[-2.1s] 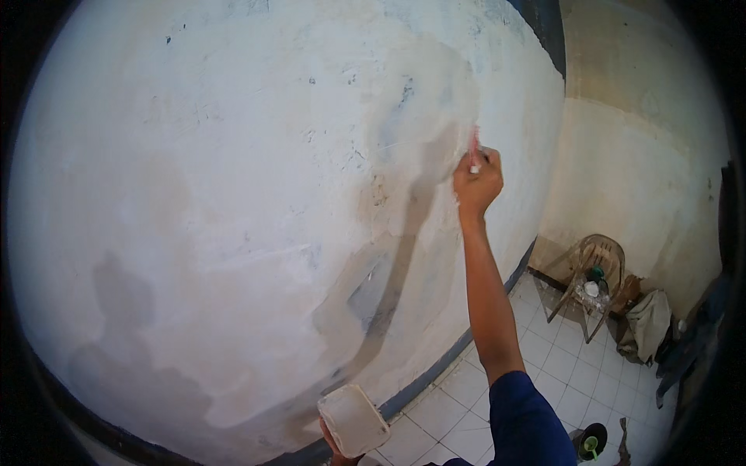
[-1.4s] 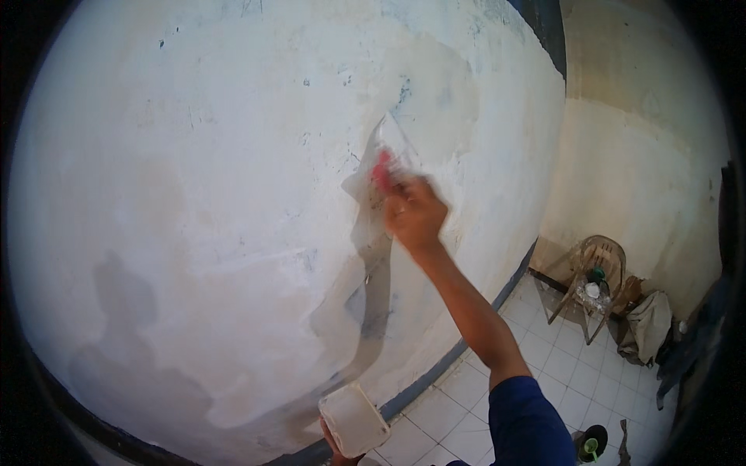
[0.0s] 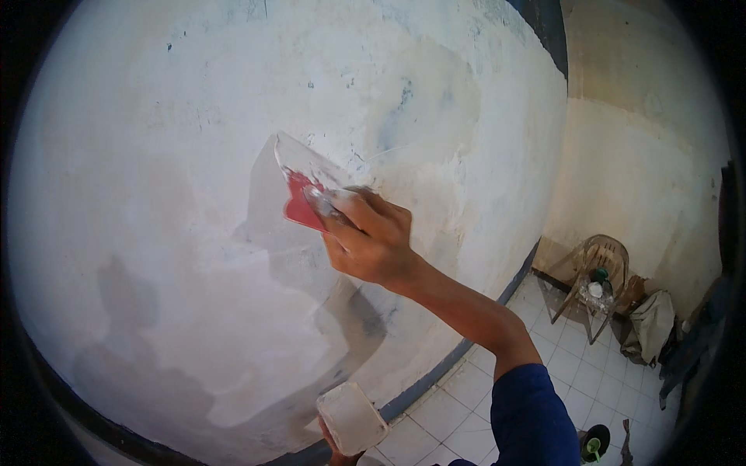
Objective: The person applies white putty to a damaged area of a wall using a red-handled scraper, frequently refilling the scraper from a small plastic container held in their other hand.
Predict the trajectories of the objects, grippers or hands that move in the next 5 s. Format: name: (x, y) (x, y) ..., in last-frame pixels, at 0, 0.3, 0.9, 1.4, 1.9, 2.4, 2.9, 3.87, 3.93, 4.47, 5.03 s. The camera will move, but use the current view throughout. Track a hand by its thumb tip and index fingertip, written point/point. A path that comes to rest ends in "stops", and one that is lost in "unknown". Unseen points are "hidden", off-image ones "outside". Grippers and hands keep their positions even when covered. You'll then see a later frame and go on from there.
red putty scraper: (305, 182) (504, 139) (480, 150) (295, 200) (404, 184) (409, 127) (510, 121) (310, 262) (323, 267) (411, 242) (333, 240)
right hand: (348, 201)/(346, 199) (493, 146)/(494, 147) (478, 163)/(479, 159) (336, 219)/(329, 214) (414, 210)/(409, 201) (413, 164)/(413, 161) (498, 129)/(499, 125) (349, 261)/(345, 267) (350, 286)/(348, 294) (420, 252)/(415, 245) (351, 266)/(345, 265)

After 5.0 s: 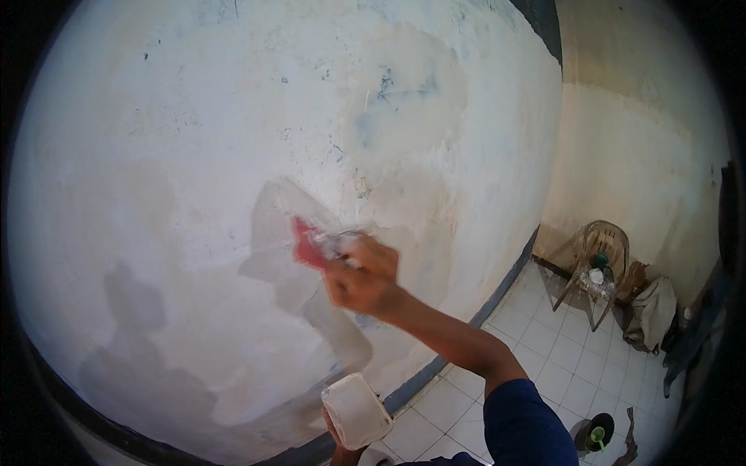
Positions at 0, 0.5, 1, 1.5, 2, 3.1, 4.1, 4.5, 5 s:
red putty scraper: (315, 231) (400, 226) (335, 268) (387, 238) (300, 218) (361, 147) (471, 112) (340, 146) (401, 217)
right hand: (334, 256)/(327, 256) (405, 227)/(402, 225) (361, 282)/(360, 286) (399, 245)/(395, 249) (333, 244)/(329, 247) (377, 178)/(375, 174) (465, 129)/(469, 129) (371, 169)/(369, 168) (408, 218)/(404, 213)

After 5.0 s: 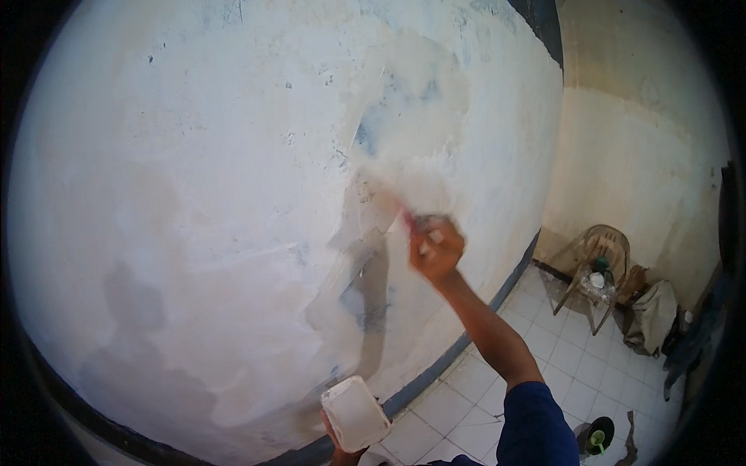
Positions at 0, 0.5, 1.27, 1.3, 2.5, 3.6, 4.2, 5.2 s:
red putty scraper: (411, 218) (368, 142) (407, 109) (378, 128) (397, 147) (473, 159) (432, 126) (382, 139)
left hand: (317, 412)/(355, 392) (320, 411)/(353, 389) (322, 409)/(359, 389) (322, 411)/(357, 390) (321, 408)/(361, 388) (313, 415)/(351, 395) (302, 407)/(341, 389) (315, 399)/(353, 380)
right hand: (418, 219)/(414, 215) (388, 160)/(390, 168) (422, 135)/(421, 134) (403, 156)/(402, 157) (402, 178)/(402, 177) (473, 170)/(475, 170) (439, 143)/(442, 140) (389, 175)/(390, 166)

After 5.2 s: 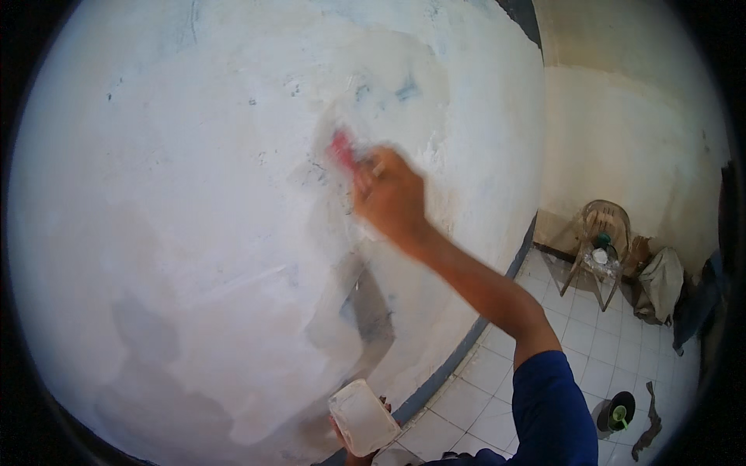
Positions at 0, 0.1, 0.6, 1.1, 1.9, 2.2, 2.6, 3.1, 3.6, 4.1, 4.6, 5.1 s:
red putty scraper: (344, 144) (303, 197) (413, 56) (403, 118) (466, 132) (423, 123) (449, 104) (464, 121) (345, 137) (371, 184) (367, 139) (358, 180)
right hand: (356, 181)/(356, 172) (329, 230)/(326, 225) (415, 72)/(419, 68) (408, 147)/(406, 140) (465, 144)/(465, 139) (430, 142)/(430, 134) (447, 127)/(443, 114) (466, 133)/(465, 126) (366, 169)/(359, 158) (386, 208)/(378, 196) (380, 177)/(375, 163) (379, 215)/(366, 201)

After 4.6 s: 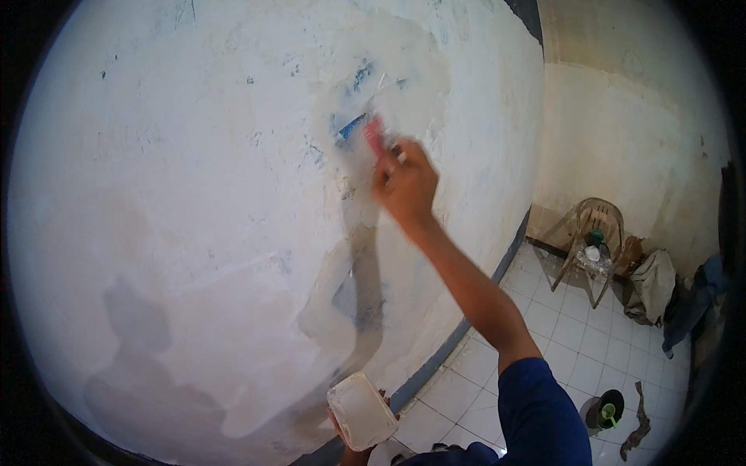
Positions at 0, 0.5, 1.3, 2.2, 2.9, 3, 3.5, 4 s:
red putty scraper: (375, 128) (365, 170) (325, 218) (385, 157) (350, 200) (352, 224) (398, 191) (381, 185)
right hand: (386, 167)/(382, 153) (384, 206)/(372, 191) (354, 236)/(347, 230) (393, 186)/(386, 179) (378, 223)/(371, 218) (378, 236)/(372, 230) (406, 201)/(404, 199) (388, 199)/(386, 195)

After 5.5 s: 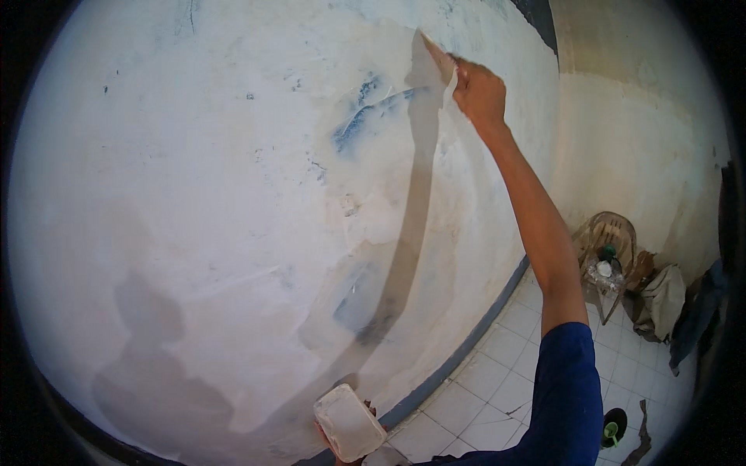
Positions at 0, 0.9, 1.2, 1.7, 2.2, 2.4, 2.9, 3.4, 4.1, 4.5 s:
red putty scraper: (443, 58) (456, 107) (420, 52) (433, 171) (428, 139) (447, 141) (429, 180) (409, 94) (388, 104) (393, 114)
small plastic putty container: (350, 423) (368, 416) (368, 416) (367, 417) (366, 417) (364, 418) (365, 418) (363, 420) stops
left hand: (312, 422)/(346, 398) (394, 415)/(385, 396) unknown
right hand: (460, 76)/(455, 62) (470, 122)/(463, 106) (436, 77)/(430, 59) (454, 189)/(443, 176) (443, 158)/(434, 150) (459, 147)/(458, 141) (447, 191)/(437, 186) (427, 116)/(420, 107) (409, 125)/(407, 125) (417, 134)/(403, 112)

